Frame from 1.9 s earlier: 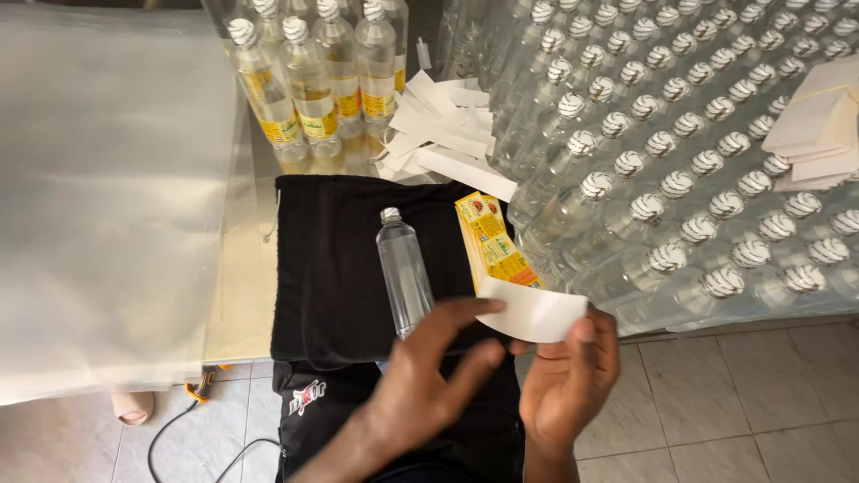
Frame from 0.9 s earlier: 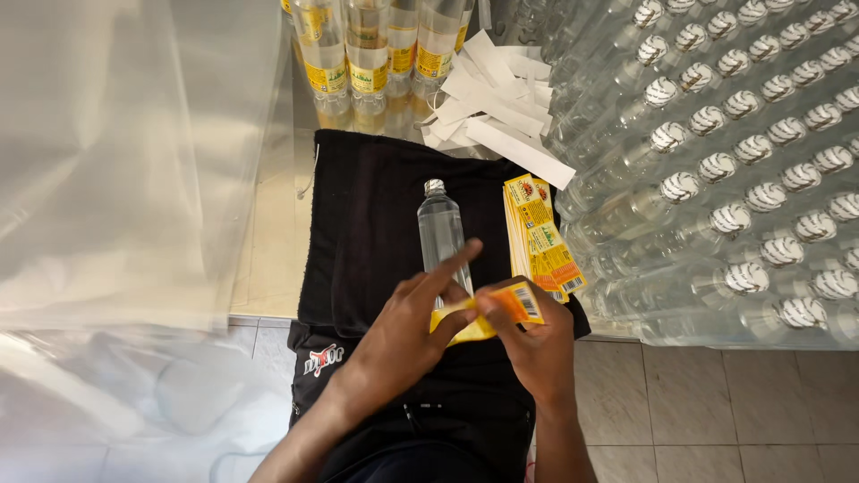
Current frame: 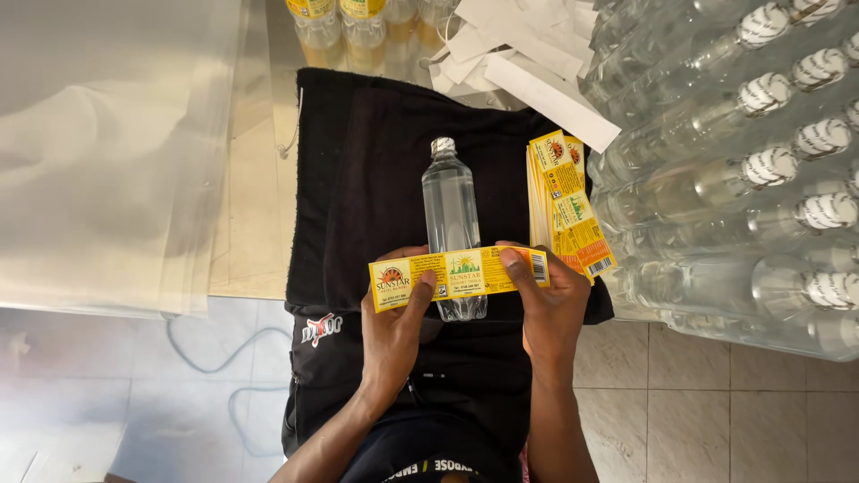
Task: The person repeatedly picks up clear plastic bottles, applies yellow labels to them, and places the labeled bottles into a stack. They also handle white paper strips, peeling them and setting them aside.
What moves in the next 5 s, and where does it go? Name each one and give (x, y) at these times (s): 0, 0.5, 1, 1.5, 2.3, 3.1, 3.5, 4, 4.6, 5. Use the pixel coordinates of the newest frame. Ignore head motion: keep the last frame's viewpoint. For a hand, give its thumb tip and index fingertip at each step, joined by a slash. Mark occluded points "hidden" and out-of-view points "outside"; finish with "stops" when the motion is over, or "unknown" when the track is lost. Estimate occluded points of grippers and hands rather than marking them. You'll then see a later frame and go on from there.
clear plastic bottle: (454, 228) (454, 228) (454, 228) (454, 228) (454, 228) (454, 228) (454, 228) (464, 243) (413, 268) (454, 300)
yellow bottle label: (460, 274) (459, 273) (459, 274) (457, 272) (458, 271) (460, 272) (454, 269) (458, 294) (468, 312) (482, 358)
left hand: (434, 276)/(429, 254) (429, 273)/(427, 251) (429, 274)/(424, 251) (431, 273)/(429, 241) (427, 269)/(428, 236) (427, 264)/(429, 235) (428, 266)/(431, 242) (427, 293)/(424, 252) (430, 272)/(373, 195) (494, 336)/(436, 239)
right hand: (504, 252)/(503, 248) (505, 253)/(502, 249) (498, 253)/(496, 251) (493, 257)/(488, 262) (502, 258)/(496, 252) (509, 263)/(502, 259) (489, 257)/(486, 246) (461, 328)/(517, 257) (493, 332)/(562, 265) (443, 368)/(489, 257)

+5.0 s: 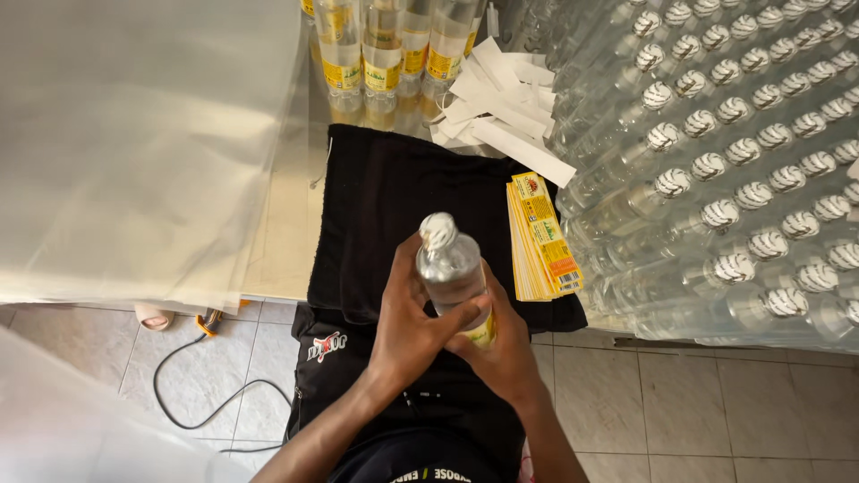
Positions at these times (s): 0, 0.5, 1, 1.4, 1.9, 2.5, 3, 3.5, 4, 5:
clear plastic bottle: (454, 275) (564, 281) (506, 394) (391, 156) (401, 50) (417, 57) stops
yellow bottle label: (476, 329) (494, 274) (490, 332) (438, 182) (398, 69) (410, 89) stops
clear plastic bottle: hidden hidden hidden hidden hidden hidden (642, 213) (591, 190) (439, 249) (445, 241)
yellow bottle label: hidden hidden hidden hidden hidden (544, 229) (576, 267) (611, 345) (532, 278) (532, 305)
left hand: (485, 302)/(439, 233) (502, 339)/(492, 299) (504, 339)/(503, 317) (436, 188)/(413, 171) (415, 97)/(375, 69) (517, 144)/(529, 126) (626, 220)/(685, 175) (600, 209)/(566, 135) (461, 195)/(428, 170) (490, 291)/(494, 270)
right hand: (445, 340)/(480, 258) (550, 293)/(590, 251) (466, 416)/(528, 399) (497, 339)/(519, 305) (512, 334)/(526, 308) (544, 303)/(547, 275) (621, 322)/(615, 315) (668, 403)/(687, 413) (588, 323)/(596, 310) (502, 296)/(516, 273)

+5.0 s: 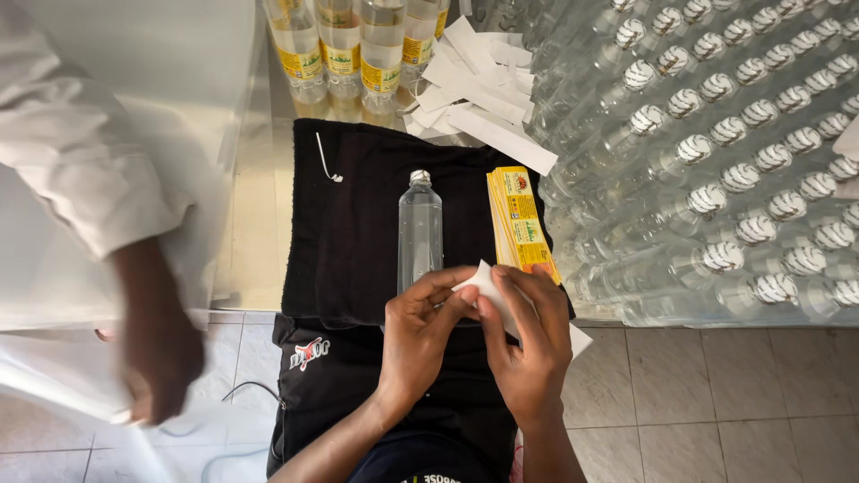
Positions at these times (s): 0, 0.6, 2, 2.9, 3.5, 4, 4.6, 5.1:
yellow bottle label: (517, 306) (478, 317) (523, 332) (668, 326) (584, 288) (419, 254) (425, 272) (422, 278)
white backing paper strip: hidden hidden hidden (445, 122) (504, 138) stops
left hand: (472, 293)/(476, 271) (425, 278)/(435, 261) (499, 340)/(525, 327) (379, 84)/(393, 68) (523, 315)/(536, 289) (389, 291)/(383, 269) (386, 274)/(384, 273) (383, 276)/(381, 278)
right hand: (486, 299)/(498, 274) (551, 323)/(552, 313) (519, 353)/(509, 343) (732, 383)/(740, 354) (617, 325)/(611, 307) (478, 326)/(454, 313) (479, 274)/(478, 273) (470, 283)/(471, 290)

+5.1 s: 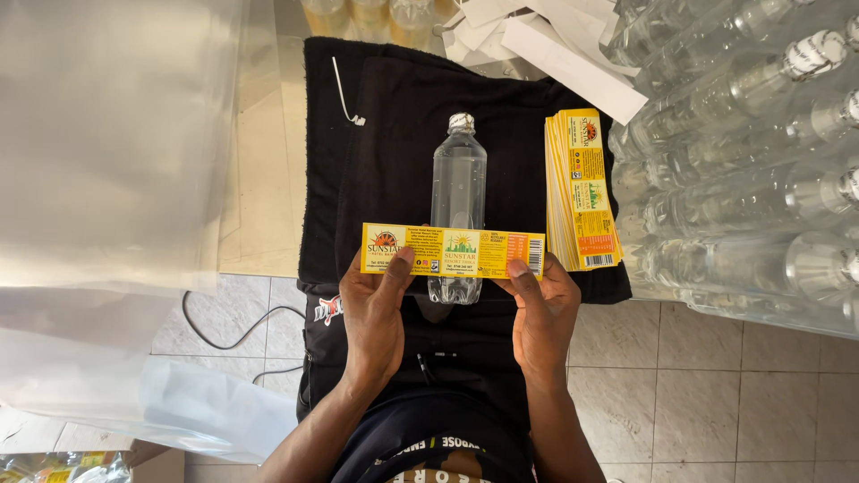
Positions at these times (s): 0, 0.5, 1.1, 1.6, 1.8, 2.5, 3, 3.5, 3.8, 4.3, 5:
clear plastic bottle: (411, 9) (411, 9) (411, 9) (411, 9) (411, 9) (411, 9) (411, 9) (411, 9) (411, 9) (411, 9) outside
clear plastic bottle: (458, 209) (458, 209) (458, 209) (458, 209) (458, 209) (456, 292) (445, 316) (607, 365) (574, 406) outside outside
yellow bottle label: (455, 252) (455, 253) (455, 255) (457, 255) (452, 254) (493, 349) (493, 346) (506, 309) (505, 341) outside outside
left hand: (409, 249)/(407, 249) (413, 250)/(408, 247) (413, 252)/(409, 248) (421, 256)/(412, 259) (428, 252)/(417, 253) (413, 348)/(382, 218) (492, 338)/(420, 241) (519, 384)/(500, 350) (526, 348)/(515, 293) (384, 5)/outside outside
right hand: (511, 261)/(511, 266) (511, 262)/(511, 267) (508, 260)/(510, 274) (489, 269)/(491, 286) (486, 269)/(479, 279) (504, 407)/(536, 278) (451, 346)/(528, 297) (551, 350)/(623, 291) (512, 394)/(569, 314) (540, 310)/(559, 271) (525, 290)/(529, 265)

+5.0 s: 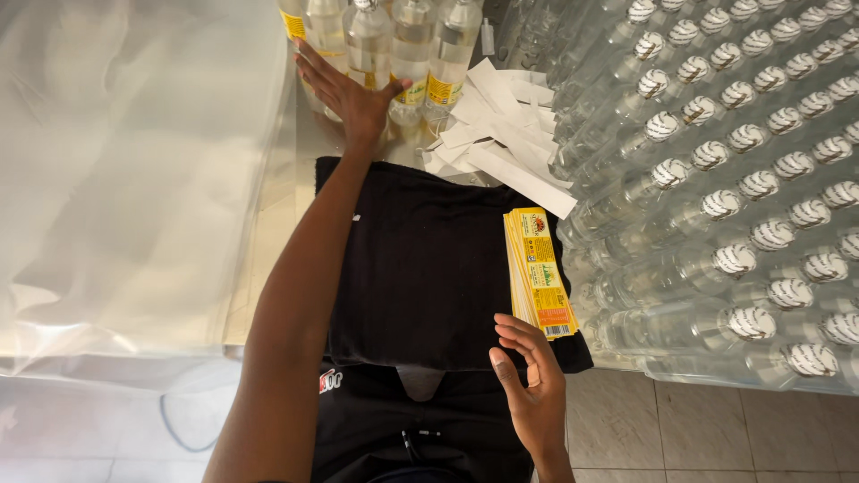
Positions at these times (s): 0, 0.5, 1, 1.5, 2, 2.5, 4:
clear plastic bottle: (411, 64) (412, 40) (424, 66) stops
yellow bottle label: (411, 91) (406, 64) (414, 70) stops
clear plastic bottle: (369, 51) (371, 31) (389, 74) stops
yellow bottle label: (369, 81) (367, 56) (374, 77) stops
clear plastic bottle: hidden hidden (628, 205) (453, 190) (428, 267) (435, 279) (435, 279)
yellow bottle label: (542, 271) (542, 271) (542, 271) (562, 318) (520, 294) (499, 301) (504, 365)
cluster of yellow-labeled bottles: (378, 48) (377, 31) (396, 70) stops
left hand: (417, 73)/(299, 44) (411, 61)/(302, 22) (639, 220)/(648, 162) (476, 161)/(416, 111) (454, 224)/(429, 218) (460, 272)/(456, 251) (504, 364)/(518, 354)
right hand: (495, 352)/(497, 331) (522, 334)/(523, 314) (546, 353)/(544, 335) (610, 385)/(621, 375) (562, 361)/(572, 342) (547, 358)/(560, 337) (527, 360)/(521, 354)

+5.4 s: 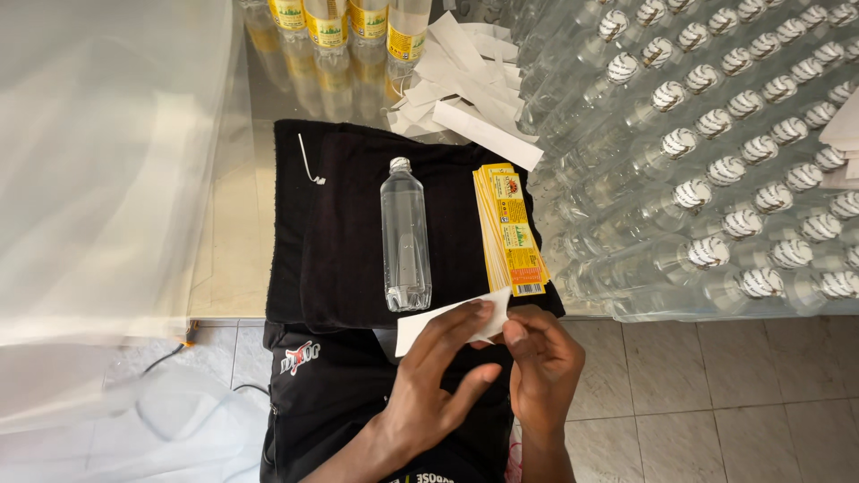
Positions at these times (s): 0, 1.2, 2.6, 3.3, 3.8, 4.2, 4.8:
yellow bottle label: (454, 322) (637, 329) (545, 309) (415, 276) (387, 275) (410, 268) (433, 261)
white backing paper strip: hidden (490, 105) (485, 149) stops
left hand: (494, 371)/(486, 316) (479, 26)/(478, 4) (438, 268)/(444, 247) (436, 314)/(408, 275) (389, 288)/(377, 294) (416, 280)/(407, 279) (413, 300)/(397, 301)
right hand: (511, 327)/(506, 318) (673, 365)/(655, 354) (585, 329)/(578, 325) (449, 427)/(419, 315) (394, 315)/(421, 289) (391, 291)/(453, 244) (415, 295)/(413, 298)

